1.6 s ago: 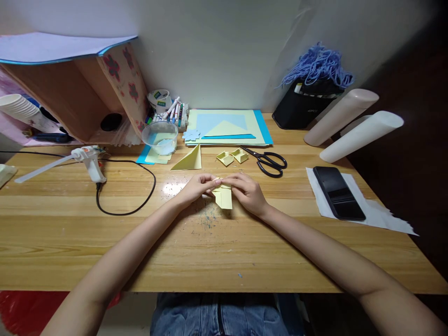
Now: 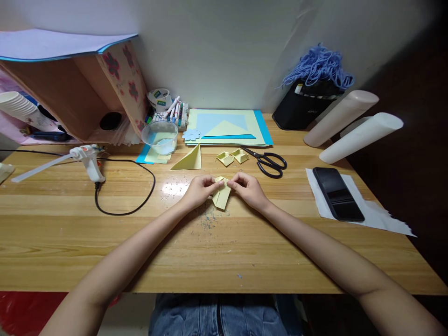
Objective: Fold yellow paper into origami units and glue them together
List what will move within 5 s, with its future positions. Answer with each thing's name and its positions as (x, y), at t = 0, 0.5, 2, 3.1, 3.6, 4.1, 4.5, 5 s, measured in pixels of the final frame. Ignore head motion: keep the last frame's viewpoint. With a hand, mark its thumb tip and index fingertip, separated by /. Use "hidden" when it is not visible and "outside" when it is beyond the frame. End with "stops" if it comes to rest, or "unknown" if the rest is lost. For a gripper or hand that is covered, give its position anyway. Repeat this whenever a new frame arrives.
folded yellow origami unit: (222, 193) (218, 191) (218, 202) (232, 204) (228, 196) (224, 179) stops
left hand: (224, 183)/(218, 190) (223, 183)/(218, 186) (224, 191)/(220, 197) (226, 192)/(222, 204) (220, 186)/(217, 197) (221, 183)/(217, 191) (223, 183)/(220, 195) (222, 181)/(223, 192)
right hand: (228, 183)/(232, 187) (227, 184)/(230, 187) (225, 190)/(228, 193) (225, 191)/(227, 191) (232, 178)/(236, 181) (229, 181)/(231, 180) (232, 179)/(231, 178) (235, 183)/(225, 173)

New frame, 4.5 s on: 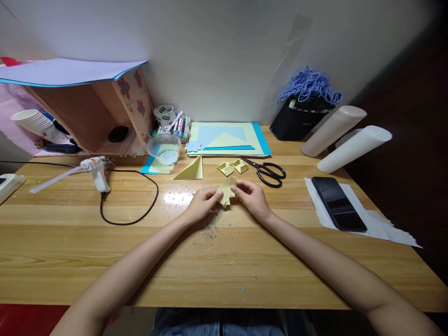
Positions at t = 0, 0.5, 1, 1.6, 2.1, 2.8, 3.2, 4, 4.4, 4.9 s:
left hand: (224, 192)/(222, 204) (223, 191)/(224, 201) (224, 193)/(226, 202) (222, 190)/(224, 200) (222, 191)/(223, 201) (225, 192)/(221, 197) (226, 195)/(220, 201) (225, 195)/(212, 203) (227, 197)/(218, 207) (228, 197)/(218, 205)
right hand: (232, 188)/(232, 187) (236, 193)/(226, 183) (232, 195)/(224, 185) (233, 193)/(223, 184) (230, 192)/(232, 195) (229, 192)/(233, 196) (230, 192)/(234, 194) (229, 193)/(231, 193) (229, 194)/(231, 194) (230, 193)/(233, 190)

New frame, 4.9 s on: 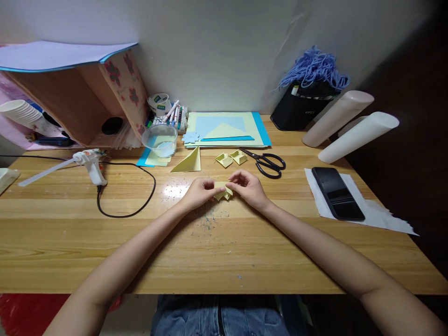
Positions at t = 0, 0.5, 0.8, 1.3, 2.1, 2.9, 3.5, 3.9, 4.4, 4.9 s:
left hand: (226, 188)/(215, 196) (223, 185)/(215, 193) (224, 187)/(211, 195) (223, 187)/(210, 195) (224, 188)/(216, 197) (222, 191)/(217, 198) (223, 189)/(217, 195) (221, 191)/(214, 195) (223, 192)/(218, 196) (220, 198)/(212, 201)
right hand: (228, 184)/(230, 182) (224, 190)/(231, 188) (224, 190)/(233, 190) (226, 186)/(230, 189) (225, 187)/(230, 191) (226, 187)/(232, 198) (224, 193)/(232, 204) (221, 199)/(230, 207) (223, 192)/(231, 205) (221, 196)/(230, 205)

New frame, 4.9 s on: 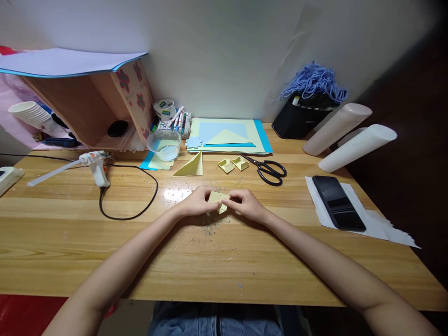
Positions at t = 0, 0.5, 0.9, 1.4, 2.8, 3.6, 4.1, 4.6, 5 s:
folded yellow origami unit: (219, 200) (219, 188) (223, 193) (223, 188) (221, 190) (221, 194) (222, 200) (223, 204) (225, 205)
left hand: (221, 204)/(214, 206) (218, 193)/(220, 193) (221, 195)/(221, 195) (223, 190)/(220, 195) (223, 193)/(223, 193) (223, 195)/(215, 199) (223, 201)/(218, 204) (224, 203)/(218, 207) (226, 204)/(221, 210)
right hand: (223, 201)/(231, 211) (226, 194)/(226, 208) (229, 189)/(231, 200) (226, 192)/(229, 198) (224, 198)/(228, 197) (227, 194)/(231, 197) (226, 196)/(229, 200) stops

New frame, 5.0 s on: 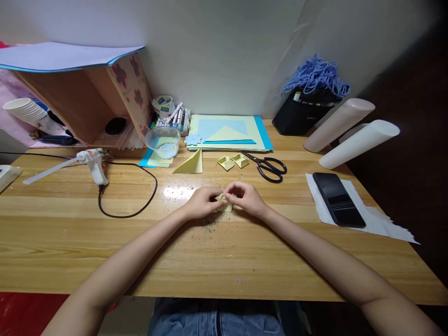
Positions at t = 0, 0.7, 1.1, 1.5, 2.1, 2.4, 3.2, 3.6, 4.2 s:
folded yellow origami unit: (225, 203) (225, 199) (224, 194) (222, 192) (223, 197) (221, 189) (227, 200) (225, 201) (226, 206)
left hand: (226, 202)/(221, 207) (227, 198)/(216, 203) (224, 194)/(218, 198) (222, 191)/(215, 196) (223, 197)/(221, 199) (222, 189)/(216, 194) (227, 198)/(220, 203) (226, 194)/(215, 201) (220, 197)/(219, 205)
right hand: (225, 196)/(226, 196) (227, 191)/(229, 193) (229, 188)/(230, 191) (226, 193)/(232, 195) (228, 190)/(227, 193) (227, 191)/(231, 193) (226, 193)/(228, 192) (227, 192)/(231, 194) (224, 198)/(230, 198)

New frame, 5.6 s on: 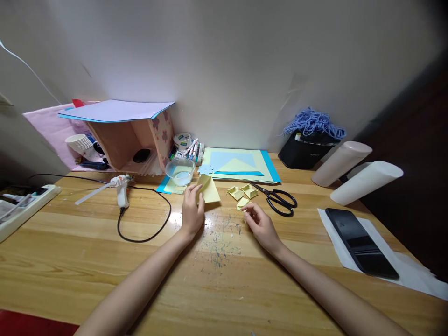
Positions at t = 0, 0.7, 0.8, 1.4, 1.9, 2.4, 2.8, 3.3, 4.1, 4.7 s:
yellow paper square with diagonal crease: (206, 189) (227, 214) (227, 214) (229, 213) (231, 215) (233, 217) (233, 217) (234, 217) (230, 237) (234, 225)
left hand: (201, 197)/(203, 186) (226, 210)/(224, 204) (225, 210)/(225, 206) (230, 219)/(229, 215) (230, 215)/(227, 219) (230, 216)/(229, 219) (230, 214)/(229, 220) (229, 214)/(229, 219) (233, 225)/(227, 235) (229, 218)/(228, 224)
right hand: (246, 213)/(244, 211) (242, 224)/(236, 222) (241, 225)/(237, 223) (243, 216)/(251, 221) (242, 213)/(251, 218) (245, 212)/(246, 212) (244, 211)/(246, 213) (246, 209)/(246, 213) (239, 221)/(239, 224) (235, 228)/(235, 222)

